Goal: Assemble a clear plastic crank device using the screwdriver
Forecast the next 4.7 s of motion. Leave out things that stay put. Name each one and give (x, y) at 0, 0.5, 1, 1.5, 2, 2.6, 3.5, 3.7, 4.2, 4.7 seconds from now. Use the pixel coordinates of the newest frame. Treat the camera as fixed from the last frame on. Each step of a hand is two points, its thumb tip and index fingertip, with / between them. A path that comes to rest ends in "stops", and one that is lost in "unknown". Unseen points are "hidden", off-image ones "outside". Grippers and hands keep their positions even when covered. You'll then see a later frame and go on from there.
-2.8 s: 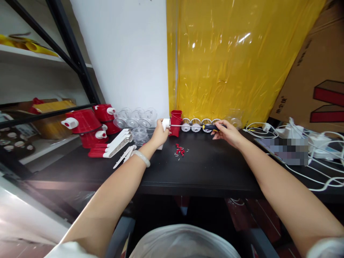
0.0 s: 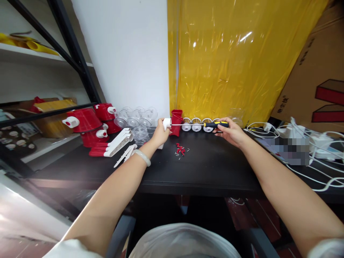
right hand: (217, 126)/(219, 122) (218, 124)/(217, 125) (217, 121)/(219, 126) (217, 127)/(218, 123) (218, 125)/(218, 125) (218, 121)/(219, 131) (217, 125)/(217, 127) (217, 123)/(218, 129) (217, 121)/(217, 127) (217, 126)/(218, 123)

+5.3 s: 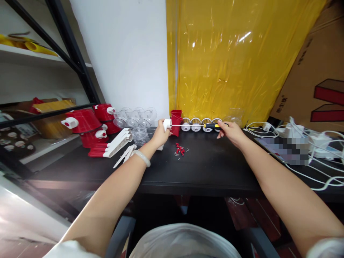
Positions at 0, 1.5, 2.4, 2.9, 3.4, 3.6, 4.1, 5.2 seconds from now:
right hand: (217, 121)/(218, 130) (218, 121)/(220, 131) (217, 126)/(218, 124) (218, 122)/(218, 128) (217, 121)/(219, 125) (217, 126)/(220, 120) (217, 125)/(218, 123) (217, 120)/(218, 131)

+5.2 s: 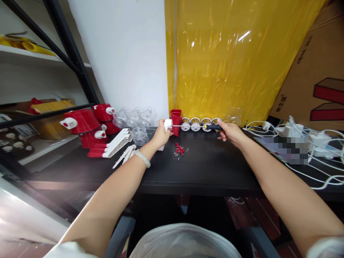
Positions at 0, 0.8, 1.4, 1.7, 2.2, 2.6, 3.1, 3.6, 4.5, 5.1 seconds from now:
right hand: (217, 120)/(217, 130) (216, 125)/(216, 125) (217, 121)/(217, 129) (217, 120)/(217, 130) (216, 125)/(217, 125) (217, 124)/(217, 128) (219, 120)/(218, 131) (218, 120)/(218, 121) (217, 124)/(218, 128) (217, 121)/(218, 131)

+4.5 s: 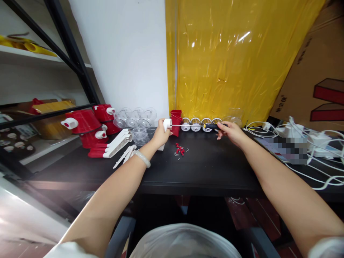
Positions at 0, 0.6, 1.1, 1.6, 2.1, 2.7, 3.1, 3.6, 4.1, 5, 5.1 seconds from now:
left hand: (170, 130)/(167, 122) (170, 131)/(168, 122) (170, 131)/(169, 122) (170, 131)/(168, 121) (170, 131)/(169, 121) (171, 130)/(169, 121) (171, 130)/(170, 121) (173, 129)/(170, 120) (171, 124)/(172, 112) (176, 129)/(177, 115) (176, 129)/(177, 115)
right hand: (217, 124)/(218, 128) (217, 122)/(218, 131) (216, 122)/(219, 132) (216, 123)/(220, 134) (216, 122)/(216, 129) (218, 123)/(218, 128) (217, 122)/(219, 130) (220, 119)/(222, 125) (222, 119)/(224, 124) (216, 122)/(219, 127) (216, 122)/(219, 127)

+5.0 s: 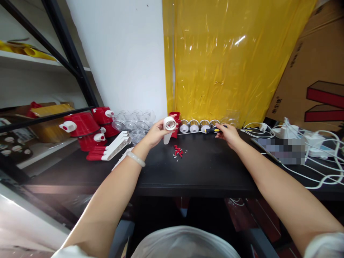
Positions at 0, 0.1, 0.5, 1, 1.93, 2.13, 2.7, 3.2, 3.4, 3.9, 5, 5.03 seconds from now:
white crank arm with red grip: (168, 132) (168, 132) (166, 134) (161, 143) (156, 152) (156, 153) (155, 154) (155, 153) stops
left hand: (174, 131)/(175, 117) (174, 131)/(175, 117) (174, 129)/(173, 120) (168, 132)/(168, 122) (165, 140)/(166, 133) (165, 143)/(167, 136) (164, 144)/(166, 136) (164, 143)/(165, 137) (164, 144)/(165, 137) (165, 144)/(165, 135) (144, 131)/(132, 124) (144, 131)/(132, 124)
right hand: (214, 124)/(217, 128) (214, 124)/(217, 128) (213, 125)/(217, 128) (214, 125)/(217, 128) (214, 129)/(217, 131) (215, 134)/(218, 131) (217, 140)/(217, 136) (219, 136)/(218, 134) (219, 136)/(218, 134) (220, 135)/(218, 133) (224, 117)/(238, 113) (224, 117)/(238, 113)

